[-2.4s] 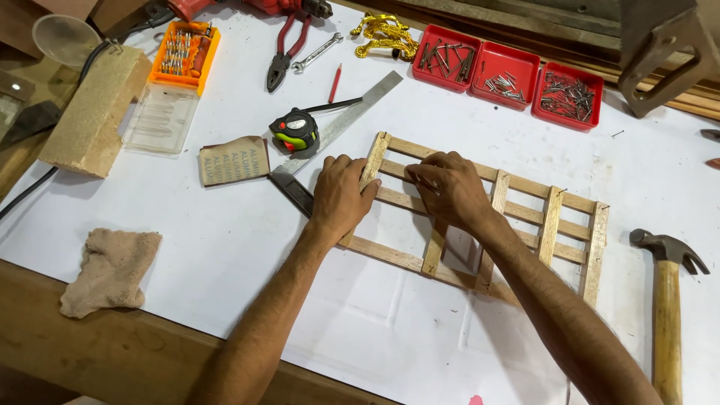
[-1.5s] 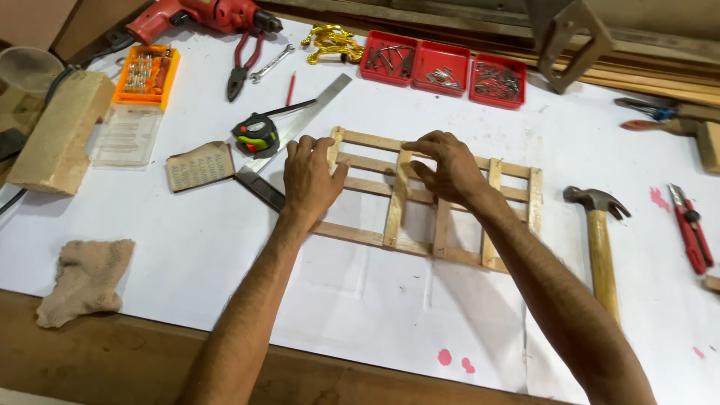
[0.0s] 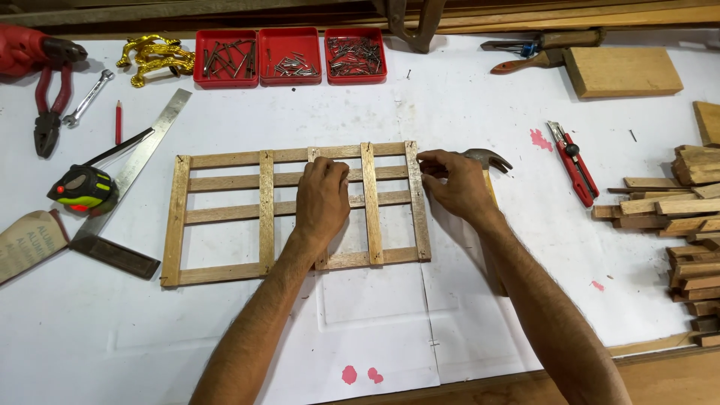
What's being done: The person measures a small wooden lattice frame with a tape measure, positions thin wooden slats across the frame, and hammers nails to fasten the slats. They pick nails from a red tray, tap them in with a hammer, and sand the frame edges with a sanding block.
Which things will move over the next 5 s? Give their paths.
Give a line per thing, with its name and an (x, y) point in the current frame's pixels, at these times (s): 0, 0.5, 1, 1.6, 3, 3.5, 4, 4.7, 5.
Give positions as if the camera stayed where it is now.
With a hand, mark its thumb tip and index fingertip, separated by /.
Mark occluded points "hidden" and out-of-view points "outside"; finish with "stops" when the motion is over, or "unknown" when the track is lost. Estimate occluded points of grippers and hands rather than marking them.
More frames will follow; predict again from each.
left hand: (346, 181)/(345, 171) (346, 180)/(347, 172) (347, 182)/(353, 177) (347, 183)/(353, 178) (322, 135)/(318, 130) (330, 79)/(326, 75) (358, 67)/(365, 57) (357, 63)/(352, 63) (361, 55)/(354, 56)
right hand: (419, 176)/(421, 158) (424, 175)/(423, 158) (423, 180)/(422, 160) (425, 180)/(421, 160) (434, 159)/(438, 123) (394, 99)/(395, 83) (393, 80)/(394, 69) (395, 81)/(395, 70) (394, 85)/(393, 76)

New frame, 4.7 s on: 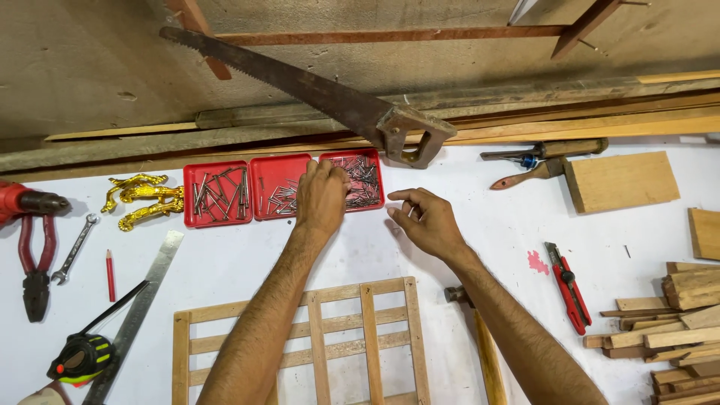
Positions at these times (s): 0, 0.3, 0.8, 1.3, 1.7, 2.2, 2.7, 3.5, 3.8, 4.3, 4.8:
claw hammer with wooden handle: (485, 345) (485, 345) (485, 345) (485, 345) (485, 345) (480, 361) (481, 346) (498, 347) (487, 353) (474, 350) (470, 361)
small metal nail: hidden hidden (375, 246) outside outside (383, 319) (367, 307) (392, 315) (396, 312) stops
left hand: (349, 184)/(343, 182) (354, 183)/(346, 182) (377, 237)/(365, 235) outside outside (384, 324)/(378, 319) (369, 311)/(364, 307) (391, 321)/(390, 315) (396, 317)/(392, 310) stops
right hand: (392, 212)/(390, 197) (391, 221)/(389, 207) (386, 261)/(375, 249) outside outside (461, 384)/(488, 354) (466, 357)/(490, 340) (480, 367)/(481, 351) (471, 373)/(470, 355) (457, 371)/(459, 351) (454, 378)/(460, 358)

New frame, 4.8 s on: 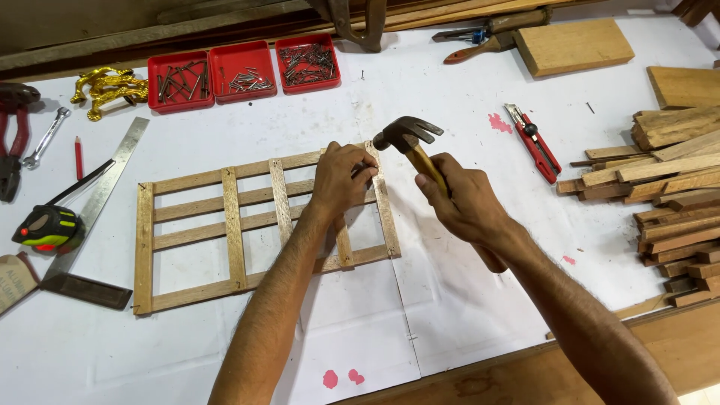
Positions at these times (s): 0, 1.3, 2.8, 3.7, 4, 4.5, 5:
claw hammer with wooden handle: (441, 186) (434, 198) (452, 176) (436, 202) (453, 191) (521, 230) (532, 247)
left hand: (376, 173)/(373, 169) (375, 172)/(374, 171) (382, 195)/(369, 159) (386, 194)/(371, 155) (382, 195)/(368, 159) (480, 234)/(484, 189) (486, 238)/(492, 203)
right hand: (421, 179)/(428, 172) (415, 189)/(418, 188) (428, 164)/(431, 172) (412, 190)/(417, 195) (439, 190)/(444, 188) (516, 235)/(532, 223) (529, 239)/(545, 219)

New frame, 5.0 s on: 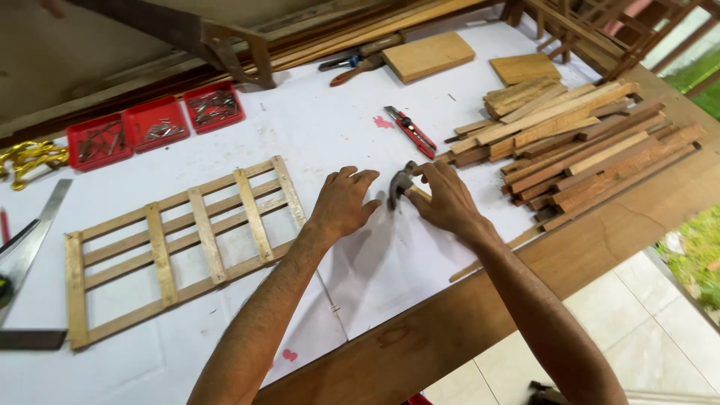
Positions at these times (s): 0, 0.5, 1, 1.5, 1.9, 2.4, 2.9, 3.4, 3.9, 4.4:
claw hammer with wooden handle: (433, 208) (441, 195) (441, 195) (441, 195) (441, 195) (441, 195) (441, 195) (441, 195) (441, 195) (441, 203)
left hand: (377, 204)/(374, 173) (191, 242)/(166, 211) (71, 282)/(53, 266) (96, 280)/(89, 276) (62, 272)/(51, 260) (78, 264)/(67, 262) (81, 263)/(69, 260) (125, 215)/(115, 213) (347, 182)/(339, 172) (395, 213)/(392, 190)
right hand: (407, 193)/(415, 174) (232, 231)/(234, 210) (173, 232)/(169, 220) (189, 223)/(184, 219) (181, 223)/(177, 219) (182, 226)/(177, 222) (188, 226)/(180, 221) (248, 186)/(242, 176) (408, 180)/(408, 166) (425, 210)/(433, 195)

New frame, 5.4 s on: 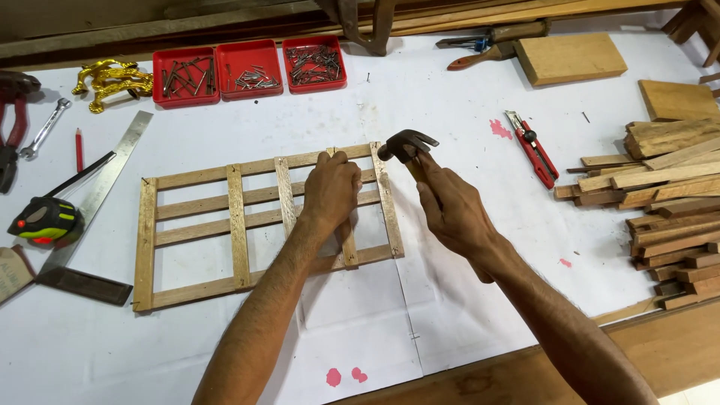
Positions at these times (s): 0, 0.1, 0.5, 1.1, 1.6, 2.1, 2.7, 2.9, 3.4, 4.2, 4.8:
claw hammer with wooden handle: (439, 200) (435, 204) (436, 203) (456, 205) (460, 202) (460, 202) (460, 202) (460, 202) (460, 202) (463, 214) (387, 188)
left hand: (357, 184)/(354, 186) (360, 181)/(357, 182) (364, 183)/(359, 182) (360, 185)/(358, 167) (191, 206)/(183, 188) (149, 221)/(139, 212) (160, 217)/(143, 210) (162, 215)/(147, 211) (161, 196)/(142, 188) (424, 204)/(418, 176) (308, 194)/(294, 158)
right hand: (420, 187)/(419, 151) (419, 193)/(416, 157) (419, 195)/(415, 158) (445, 203)/(445, 173) (258, 197)/(253, 175) (209, 209)/(206, 196) (212, 203)/(208, 190) (216, 202)/(210, 188) (297, 193)/(291, 171) (458, 226)/(468, 202) (361, 197)/(369, 184)

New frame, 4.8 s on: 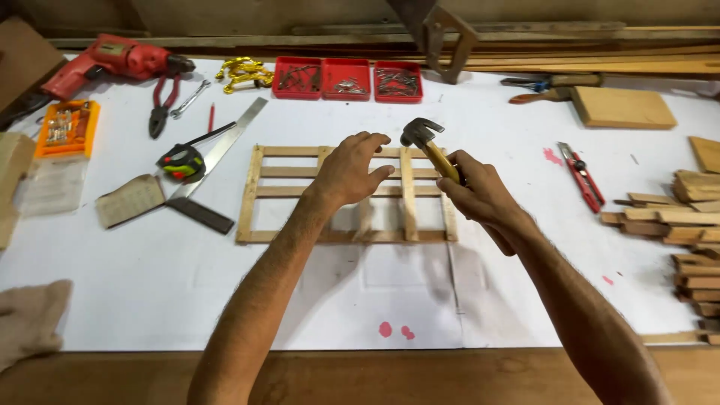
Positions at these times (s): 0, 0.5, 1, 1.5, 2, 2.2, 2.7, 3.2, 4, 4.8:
claw hammer with wooden handle: (456, 182) (342, 177) (322, 162) (313, 155) (318, 166) (312, 174) (313, 189) (311, 195) (295, 219) (391, 204)
left hand: (392, 171)/(386, 142) (247, 189)/(245, 160) (259, 211)/(260, 165) (260, 209)/(262, 166) (260, 212)/(259, 178) (256, 214)/(255, 171) (258, 210)/(254, 173) (256, 208)/(257, 171) (245, 244)/(241, 217) (300, 191)/(294, 164)
right hand: (438, 180)/(444, 173) (315, 164)/(326, 176) (298, 153)/(294, 127) (287, 144)/(282, 121) (292, 157)/(289, 134) (288, 172)/(283, 147) (291, 192)/(284, 168) (287, 195)/(278, 175) (272, 227)/(260, 203) (372, 205)/(372, 178)

